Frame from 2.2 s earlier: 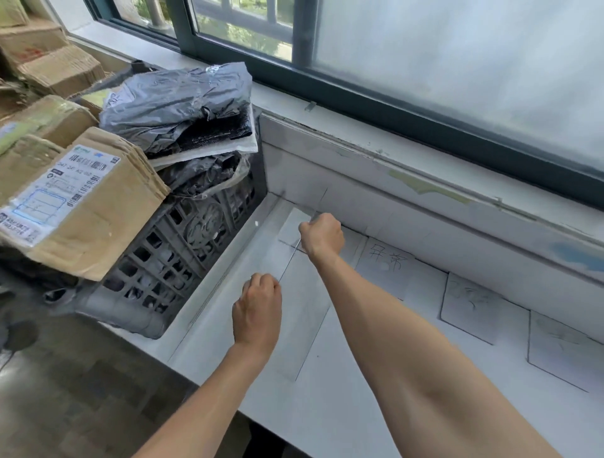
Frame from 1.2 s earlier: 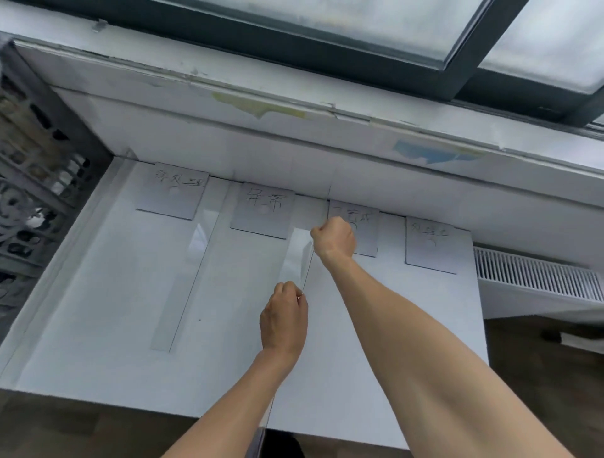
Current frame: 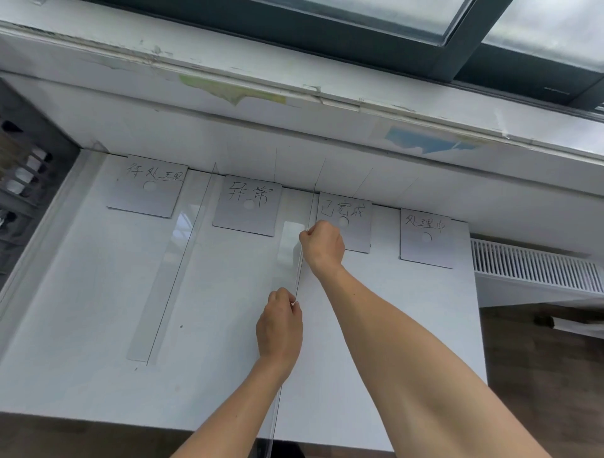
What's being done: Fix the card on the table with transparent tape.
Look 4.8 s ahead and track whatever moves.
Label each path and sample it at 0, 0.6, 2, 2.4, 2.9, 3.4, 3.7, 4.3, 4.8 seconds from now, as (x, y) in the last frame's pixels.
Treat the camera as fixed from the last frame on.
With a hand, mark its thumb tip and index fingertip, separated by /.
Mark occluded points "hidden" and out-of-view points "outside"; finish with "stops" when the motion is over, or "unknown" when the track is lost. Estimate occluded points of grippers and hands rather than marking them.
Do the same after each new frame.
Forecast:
long clear plastic divider: (288, 302) (278, 334) stops
short clear plastic divider: hidden hidden (47, 242) (36, 226) (155, 244) (330, 290) (377, 303) (380, 301) (379, 299)
left hand: (290, 302)/(291, 306) (295, 286)/(281, 284) (2, 268)/(17, 277) (6, 269)/(16, 265) (132, 293)/(144, 300) (340, 324)/(339, 318) (389, 331)/(391, 325) (400, 327)/(398, 324) (400, 324)/(398, 321)
right hand: (311, 235)/(312, 242) (308, 220)/(315, 226) (56, 197)/(50, 205) (49, 174)/(56, 184) (178, 175)/(185, 181) (365, 226)/(364, 231) (415, 239)/(408, 247) (411, 247)/(405, 253) (409, 244)/(404, 251)

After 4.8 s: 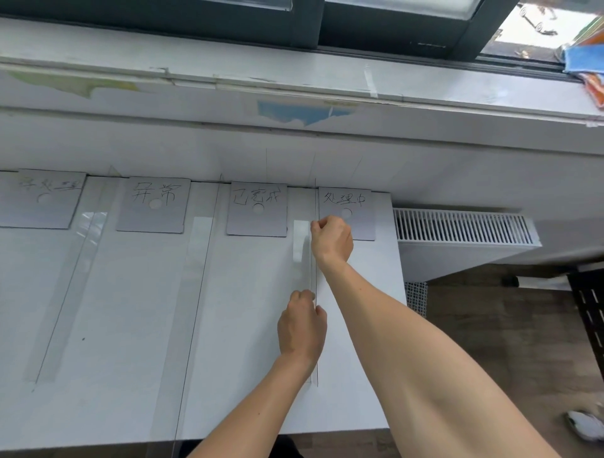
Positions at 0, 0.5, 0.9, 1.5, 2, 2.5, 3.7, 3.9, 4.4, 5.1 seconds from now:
short clear plastic divider: hidden hidden hidden hidden outside outside (271, 299) (350, 303) (408, 289) (406, 277)
left hand: (310, 303)/(312, 300) (319, 287)/(301, 281) (171, 210)/(163, 205) outside outside outside (283, 322)/(282, 315) (363, 327)/(361, 321) (413, 311)/(409, 306) (414, 297)/(410, 295)
right hand: (320, 221)/(318, 230) (316, 213)/(322, 219) (245, 157)/(252, 164) outside outside outside (302, 222)/(306, 221) (367, 229)/(368, 232) (418, 234)/(417, 238) (407, 227)/(407, 230)

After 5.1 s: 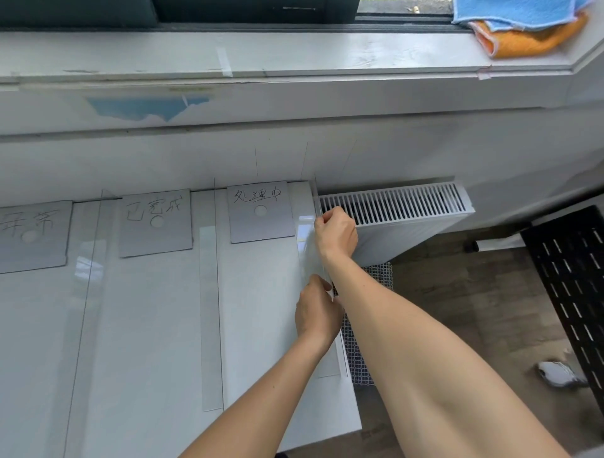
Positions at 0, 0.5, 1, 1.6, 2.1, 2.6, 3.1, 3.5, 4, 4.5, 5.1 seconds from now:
long clear plastic divider: (68, 349) (68, 349) (68, 349) (68, 349) (68, 349) (68, 349) (68, 349) (68, 349) (68, 349) (77, 363) (80, 360)
left hand: (332, 293)/(328, 292) (335, 291)/(329, 289) (334, 294)/(329, 289) (337, 294)/(333, 290) (336, 291)/(331, 292) (174, 298)/(178, 286) (185, 316)/(197, 304) (188, 314)/(198, 303) (27, 334)/(53, 333) (20, 348)/(55, 343) (27, 349)/(48, 362)
right hand: (324, 216)/(326, 219) (323, 216)/(325, 219) (327, 228)/(322, 234) (326, 227)/(321, 232) (323, 226)/(321, 234) (244, 207)/(236, 241) (235, 259)/(219, 280) (234, 259)/(220, 278) (117, 266)/(124, 278) (63, 306)/(88, 308) (57, 307)/(79, 314)

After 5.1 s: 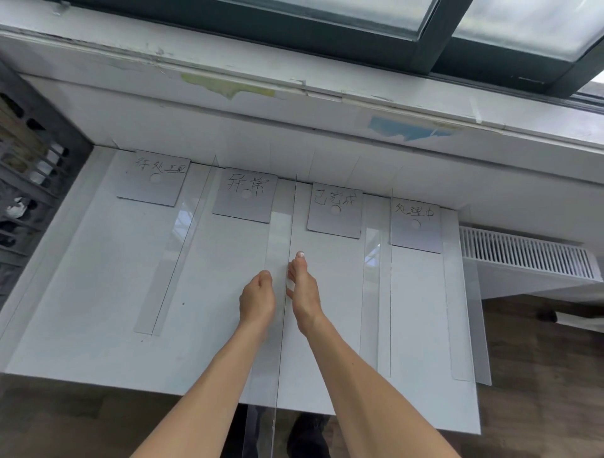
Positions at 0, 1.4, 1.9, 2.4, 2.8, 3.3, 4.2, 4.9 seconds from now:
left hand: (262, 277)/(270, 291) (265, 274)/(271, 275) (266, 269)/(276, 269) (270, 260)/(282, 266) (232, 231)/(240, 248) (148, 238)/(160, 252) (157, 232)/(171, 244) (101, 219)/(117, 230)
right hand: (298, 254)/(285, 263) (299, 261)/(285, 266) (301, 253)/(288, 262) (303, 243)/(294, 251) (305, 223)/(288, 231) (190, 219)/(195, 228) (192, 216)/(178, 229) (204, 200)/(195, 210)

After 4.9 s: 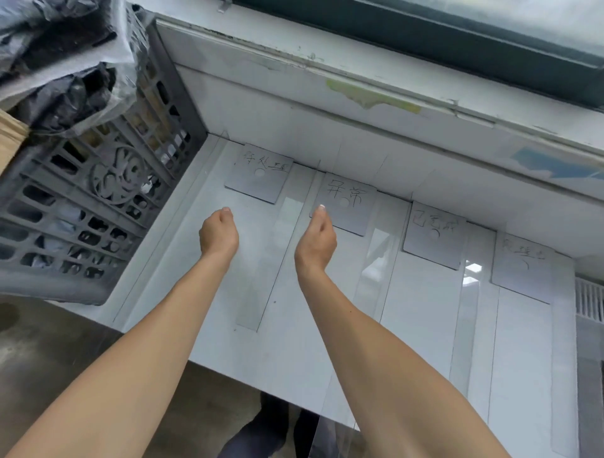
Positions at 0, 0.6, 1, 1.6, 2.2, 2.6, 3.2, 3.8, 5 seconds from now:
long clear plastic divider: (165, 234) (167, 221) (169, 220) (176, 220) (181, 220) (182, 220) (187, 220) (175, 234) (175, 234)
left hand: (221, 210)/(232, 221) (177, 224)/(183, 224) (162, 227)/(169, 234) (161, 225)/(166, 234) (160, 224)/(163, 232) (162, 224)/(161, 233) (161, 225)/(160, 234) (193, 212)/(186, 191) (262, 243)/(265, 232)
right hand: (323, 209)/(307, 215) (193, 201)/(193, 213) (193, 190)/(192, 194) (195, 189)/(191, 197) (193, 181)/(194, 193) (232, 190)/(249, 179) (220, 189)/(241, 180) (240, 165)/(257, 158) (294, 214)/(286, 222)

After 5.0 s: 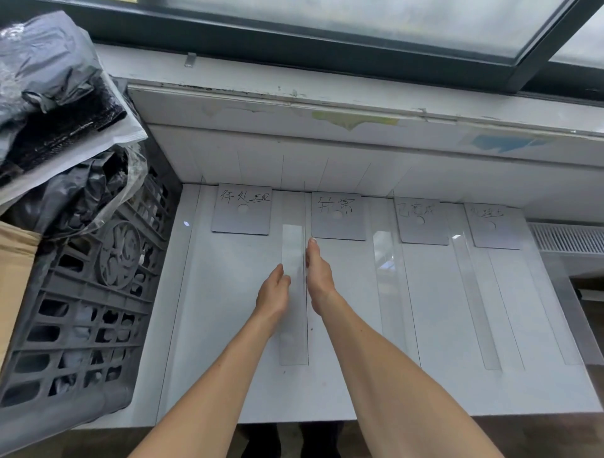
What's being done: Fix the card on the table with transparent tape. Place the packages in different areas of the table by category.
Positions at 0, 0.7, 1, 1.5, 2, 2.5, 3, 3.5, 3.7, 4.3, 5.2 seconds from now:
small cardboard box with shipping label: (13, 283) (13, 283) (13, 283) (13, 283) (13, 283) outside (42, 109) (172, 99) (208, 104) (271, 159) (358, 228)
left hand: (284, 277)/(278, 265) (278, 271)/(272, 261) (263, 238)/(244, 227) (152, 95)/(119, 44) outside outside outside (3, 37)/outside (74, 35)/(84, 0) (227, 112)/(200, 58) (352, 217)/(366, 212)
right hand: (309, 240)/(297, 250) (316, 237)/(309, 244) (296, 205)/(309, 203) (174, 78)/(210, 66) outside outside outside (157, 35)/(166, 8) (224, 55)/(212, 47) (280, 125)/(294, 128) (397, 224)/(389, 204)

